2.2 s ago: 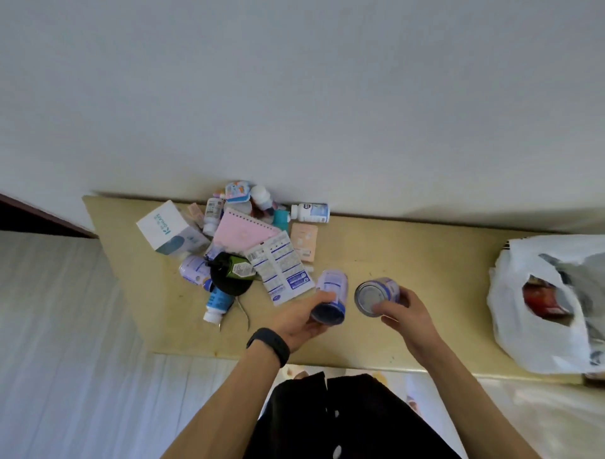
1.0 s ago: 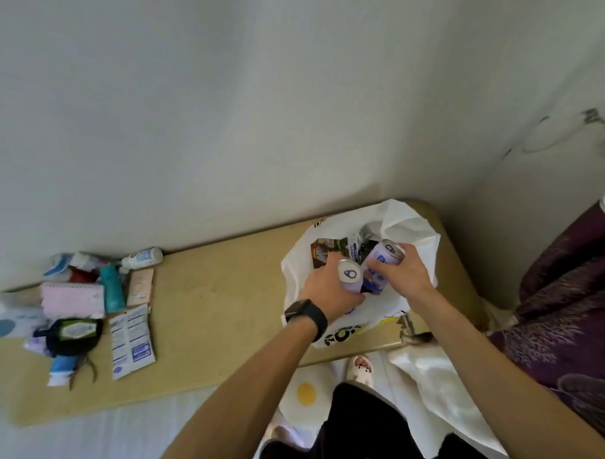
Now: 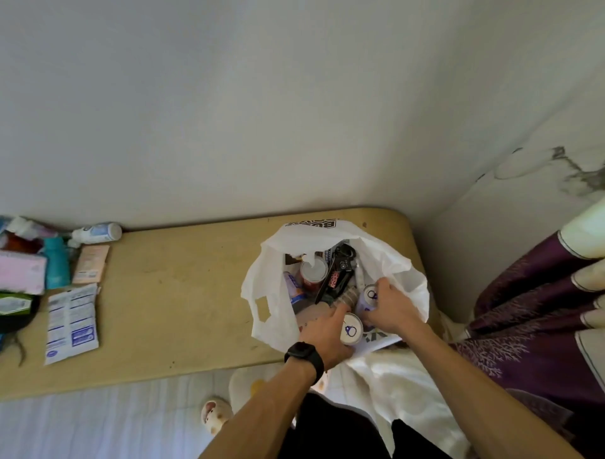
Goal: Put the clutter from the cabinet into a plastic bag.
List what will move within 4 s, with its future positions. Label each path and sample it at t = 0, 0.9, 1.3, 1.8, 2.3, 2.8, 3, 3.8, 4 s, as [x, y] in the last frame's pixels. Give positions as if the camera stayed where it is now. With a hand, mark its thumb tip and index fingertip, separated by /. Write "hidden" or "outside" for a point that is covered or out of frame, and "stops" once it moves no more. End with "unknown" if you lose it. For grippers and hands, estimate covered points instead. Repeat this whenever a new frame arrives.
white and blue printed packet: [72, 323] [72, 323] [72, 323] [72, 323] [72, 323] [72, 323] [72, 323] [84, 322] [87, 322]
left hand: [355, 346]/[348, 313] [288, 315]/[296, 286] [264, 304]/[265, 272] [266, 249]/[277, 222] [282, 311]/[279, 293] [167, 321]/[168, 297] [83, 376]/[76, 350] outside outside
right hand: [359, 312]/[376, 292] [379, 283]/[392, 245] [395, 282]/[413, 270] [428, 241]/[434, 243] [367, 273]/[371, 248] [227, 322]/[221, 293] [157, 351]/[147, 322] [59, 332]/[100, 314] [60, 328]/[99, 311]

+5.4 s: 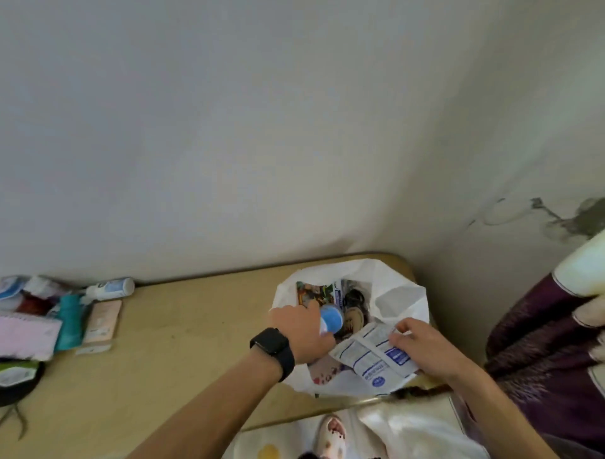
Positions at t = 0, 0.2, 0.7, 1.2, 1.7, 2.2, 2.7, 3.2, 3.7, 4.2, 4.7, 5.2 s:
blue bottle with white cap: [329, 319] [332, 345] [328, 358] [322, 380] hidden hidden hidden hidden hidden hidden hidden hidden
white and blue printed packet: [375, 356] [369, 344] [360, 307] [349, 304] stops
metal cuticle nippers: [13, 418] [13, 418] [13, 418] [13, 418] [13, 418] [8, 414] [35, 424] [40, 414] [47, 381] [33, 380] [181, 303] hidden
flat peach box: [102, 322] [102, 322] [102, 322] [102, 322] [102, 322] [102, 322] [102, 322] [118, 323] [126, 336] [168, 355] [266, 358] [360, 337]
left hand: [332, 329]/[313, 312] [335, 349]/[317, 337] [316, 358]/[312, 328] [271, 331]/[265, 298] [40, 431]/[17, 415] [24, 410]/outside [46, 428]/[24, 433] [25, 415]/[34, 424] [34, 380]/[50, 383] [34, 375]/[37, 383] [177, 296]/[172, 315] [329, 346]/[318, 328]
right hand: [388, 331]/[391, 337] [386, 330]/[381, 331] [375, 323]/[373, 300] [319, 295]/[318, 271] [110, 385]/[115, 355] [82, 339]/[129, 324] [111, 351]/[134, 343] [100, 337]/[137, 326] [127, 347]/[131, 318] [158, 386]/[166, 349] [240, 395]/[252, 330] [368, 339]/[368, 336]

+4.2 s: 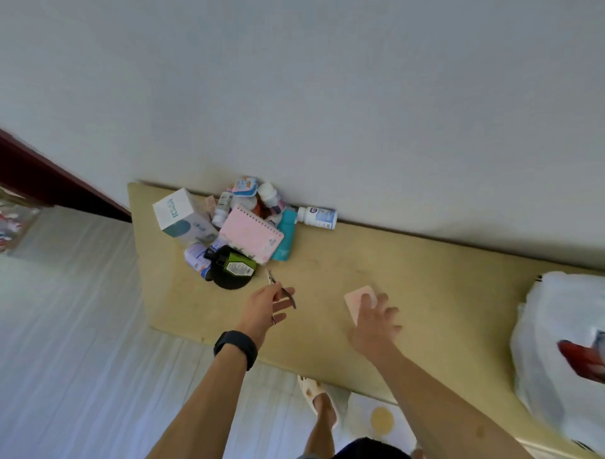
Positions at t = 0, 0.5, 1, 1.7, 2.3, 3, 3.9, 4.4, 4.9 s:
metal cuticle nippers: [280, 289] [521, 287] hidden hidden hidden hidden hidden hidden hidden
flat peach box: [360, 304] outside outside outside stops
pink spiral notebook: [251, 235] [251, 235] [251, 235] [251, 235] [251, 235] [262, 245] [235, 243] [599, 315] [569, 328]
teal bottle: [285, 234] [285, 234] [285, 234] [285, 234] [285, 234] [280, 223] [329, 246] outside outside
left hand: [280, 284]/[286, 295] [521, 279]/[527, 305] outside [459, 350]/[442, 304] [253, 284]/[230, 260] [248, 233]/[235, 228] [206, 233]/[201, 239] outside/[595, 284] outside
right hand: [356, 333]/[366, 300] outside outside [601, 381]/[588, 336] [317, 303]/[325, 281] [274, 229]/[283, 232] [312, 241]/[327, 241] outside outside

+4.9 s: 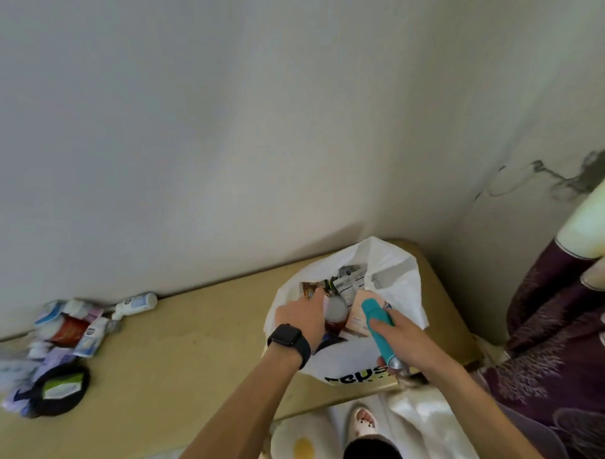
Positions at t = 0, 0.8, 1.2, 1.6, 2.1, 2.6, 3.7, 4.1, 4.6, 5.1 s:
white plastic bag: [347, 312] [356, 317] [351, 316] [362, 308] [351, 308] stops
pink spiral notebook: [274, 310] [298, 325] stops
teal bottle: [382, 331] [343, 289] stops
black round item with green label: [58, 390] [58, 390] [58, 390] [58, 390] [58, 390] [58, 390] [77, 377] [92, 368] [268, 294] [353, 312]
white bottle with blue label: [136, 304] [136, 304] [136, 304] [136, 304] [136, 304] [136, 304] [151, 339] [186, 332] [345, 296] [381, 301]
left hand: [321, 303]/[319, 292] [270, 329]/[270, 317] [259, 331]/[275, 308] [284, 331]/[309, 302] [267, 340]/[268, 313] [98, 419]/[85, 398] [67, 377]/[54, 373] [85, 363]/[68, 358] [245, 274]/[233, 270] [346, 311]/[338, 295]
right hand: [369, 318]/[373, 312] [386, 293]/[403, 259] [392, 266]/[398, 263] [375, 290]/[374, 272] [315, 324]/[306, 306] [154, 378]/[149, 365] [139, 350]/[154, 331] [165, 335]/[178, 323] [329, 278]/[336, 280] [369, 282]/[382, 271]

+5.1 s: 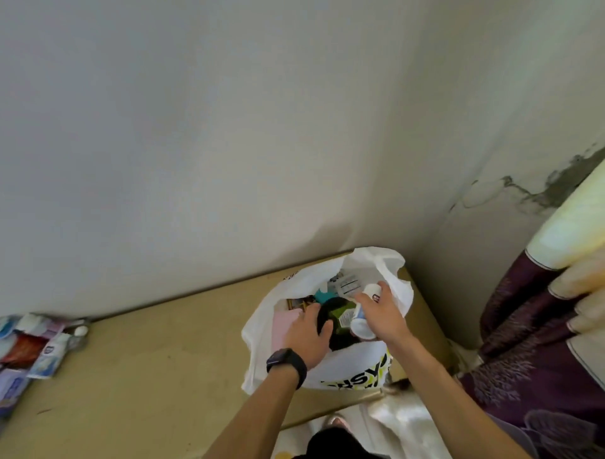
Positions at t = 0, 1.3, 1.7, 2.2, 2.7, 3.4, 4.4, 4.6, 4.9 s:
white bottle with blue label: [366, 311] hidden hidden hidden hidden hidden hidden hidden [263, 302]
lavender pull-tab can: outside outside outside outside outside [38, 452] [306, 328] [316, 330] [315, 348]
white bottle with blue label: [49, 356] [49, 356] [49, 356] [49, 356] [30, 365] [89, 395] [353, 329] [331, 282] [331, 282]
left hand: [332, 322]/[323, 305] [227, 355]/[237, 331] [120, 412]/[120, 389] outside outside [48, 424]/[47, 443] [312, 312]/[291, 302] [318, 314]/[298, 303] [302, 329]/[297, 304]
right hand: [355, 293]/[368, 281] [307, 339]/[298, 331] [172, 379]/[162, 373] [59, 395]/[61, 377] [32, 390]/[34, 375] [115, 401]/[141, 376] [358, 312]/[359, 312] [360, 305]/[359, 305] [364, 296]/[385, 279]

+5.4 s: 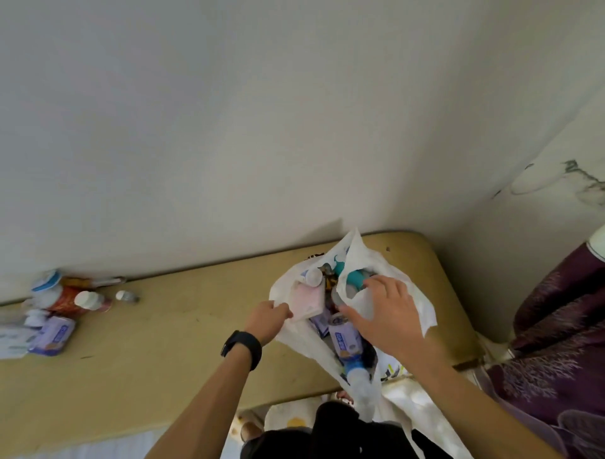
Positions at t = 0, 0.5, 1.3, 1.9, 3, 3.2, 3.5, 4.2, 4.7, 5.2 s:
white plastic bag: [348, 317] [363, 275] [364, 273] [360, 276] [384, 260] stops
lavender pull-tab can: [53, 336] [53, 336] [53, 336] [53, 336] [53, 336] [53, 336] [57, 328] [117, 371] [204, 349] [336, 282]
small clear bottle with white cap: [127, 297] [127, 297] [127, 297] [127, 297] [127, 297] [127, 297] [126, 296] [175, 343] [326, 313] hidden
left hand: [289, 310]/[288, 317] [278, 189]/[263, 206] [296, 258]/[300, 215] [277, 312]/[295, 270] [61, 364]/[54, 350] [57, 356]/[43, 341] [47, 350]/[37, 321] [130, 369]/[107, 360] [212, 340]/[206, 328] [300, 293]/[296, 283]
right hand: [345, 306]/[367, 281] [461, 182]/[459, 203] [415, 229]/[462, 211] [417, 319]/[404, 260] [91, 356]/[108, 333] [91, 339]/[105, 314] [112, 310]/[111, 291] [155, 342]/[154, 324] [319, 304]/[312, 298] [317, 308]/[322, 296]

